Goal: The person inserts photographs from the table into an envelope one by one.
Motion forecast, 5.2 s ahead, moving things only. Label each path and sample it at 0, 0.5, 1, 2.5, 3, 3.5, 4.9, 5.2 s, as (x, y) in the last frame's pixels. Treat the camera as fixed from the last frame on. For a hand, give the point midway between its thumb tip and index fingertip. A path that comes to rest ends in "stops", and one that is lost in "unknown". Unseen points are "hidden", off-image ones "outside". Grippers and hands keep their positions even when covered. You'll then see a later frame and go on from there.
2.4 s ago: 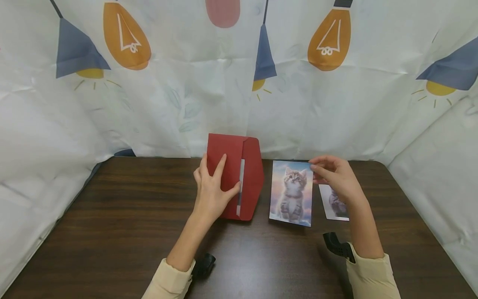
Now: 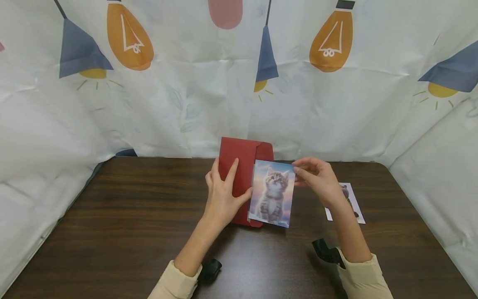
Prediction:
red envelope: (243, 182) (243, 181) (244, 182) (252, 187) (255, 190) (256, 192) (257, 196) (259, 198)
tabby kitten photo with pastel background: (273, 194) (267, 192) (263, 194) (261, 198) (262, 202) (262, 203) (262, 207) (263, 210)
left hand: (237, 175) (237, 176) (239, 177) (245, 182) (248, 184) (248, 184) (249, 189) (250, 191)
right hand: (287, 168) (283, 169) (278, 170) (263, 174) (261, 176) (262, 176) (279, 167) (294, 162)

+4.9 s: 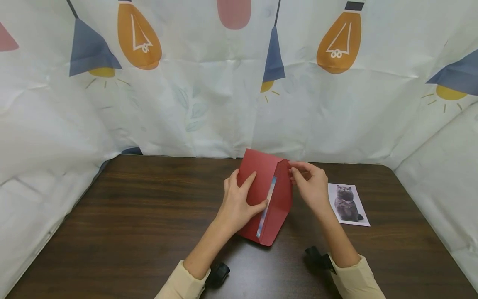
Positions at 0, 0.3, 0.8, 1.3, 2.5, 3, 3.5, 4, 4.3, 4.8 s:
right hand: (285, 167) (299, 163) (319, 164) (327, 167) (336, 178) (343, 181) (348, 184) (352, 187) stops

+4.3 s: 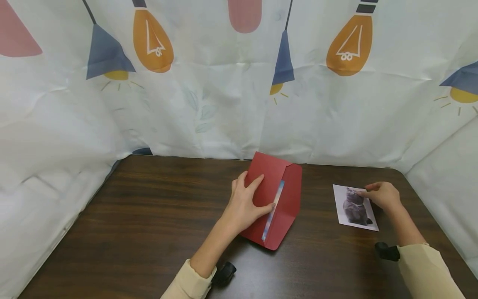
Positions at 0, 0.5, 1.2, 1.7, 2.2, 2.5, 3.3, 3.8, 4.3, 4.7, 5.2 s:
red envelope: (270, 199) (270, 199) (270, 199) (270, 200) (269, 199) (270, 199) (268, 197) (265, 194) (260, 191) (257, 189) (255, 188)
tabby kitten photo with pastel background: (273, 211) (273, 210) (273, 211) (273, 212) (272, 211) (273, 210) (272, 207) (268, 206) (264, 203) (262, 200) (260, 199)
gray cat photo with white background: (356, 207) (355, 207) (355, 207) (354, 208) (352, 208) (350, 208) (343, 204) (339, 202) (335, 200) (329, 199) (321, 198)
left hand: (261, 192) (261, 192) (262, 192) (262, 192) (261, 192) (261, 191) (259, 189) (256, 187) (251, 185) (248, 183) (246, 181)
right hand: (362, 192) (362, 194) (363, 192) (362, 190) (362, 189) (360, 189) (354, 185) (351, 182) (346, 179) (341, 178) (333, 176)

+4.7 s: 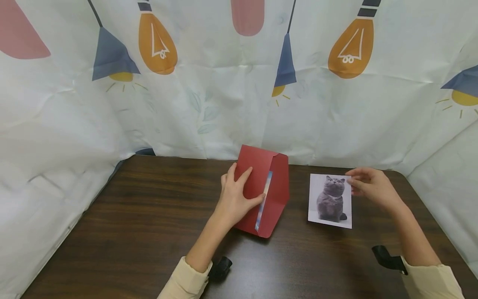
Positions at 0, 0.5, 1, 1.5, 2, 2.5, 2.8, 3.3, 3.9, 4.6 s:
gray cat photo with white background: (330, 200) (323, 199) (319, 199) (314, 200) (308, 199) (300, 199) (296, 198) (293, 198) (289, 196) (284, 195)
right hand: (343, 179) (334, 177) (331, 176) (326, 176) (321, 176) (312, 176) (309, 176) (307, 176) (303, 174) (297, 173)

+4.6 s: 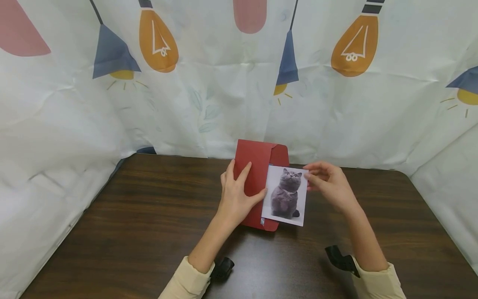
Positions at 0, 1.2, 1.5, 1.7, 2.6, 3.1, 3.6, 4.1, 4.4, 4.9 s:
gray cat photo with white background: (285, 194) (277, 192) (275, 191) (274, 192) (272, 193) (271, 194) (270, 195) stops
right hand: (299, 173) (289, 171) (286, 170) (283, 170) (279, 171) (275, 172) (270, 173) stops

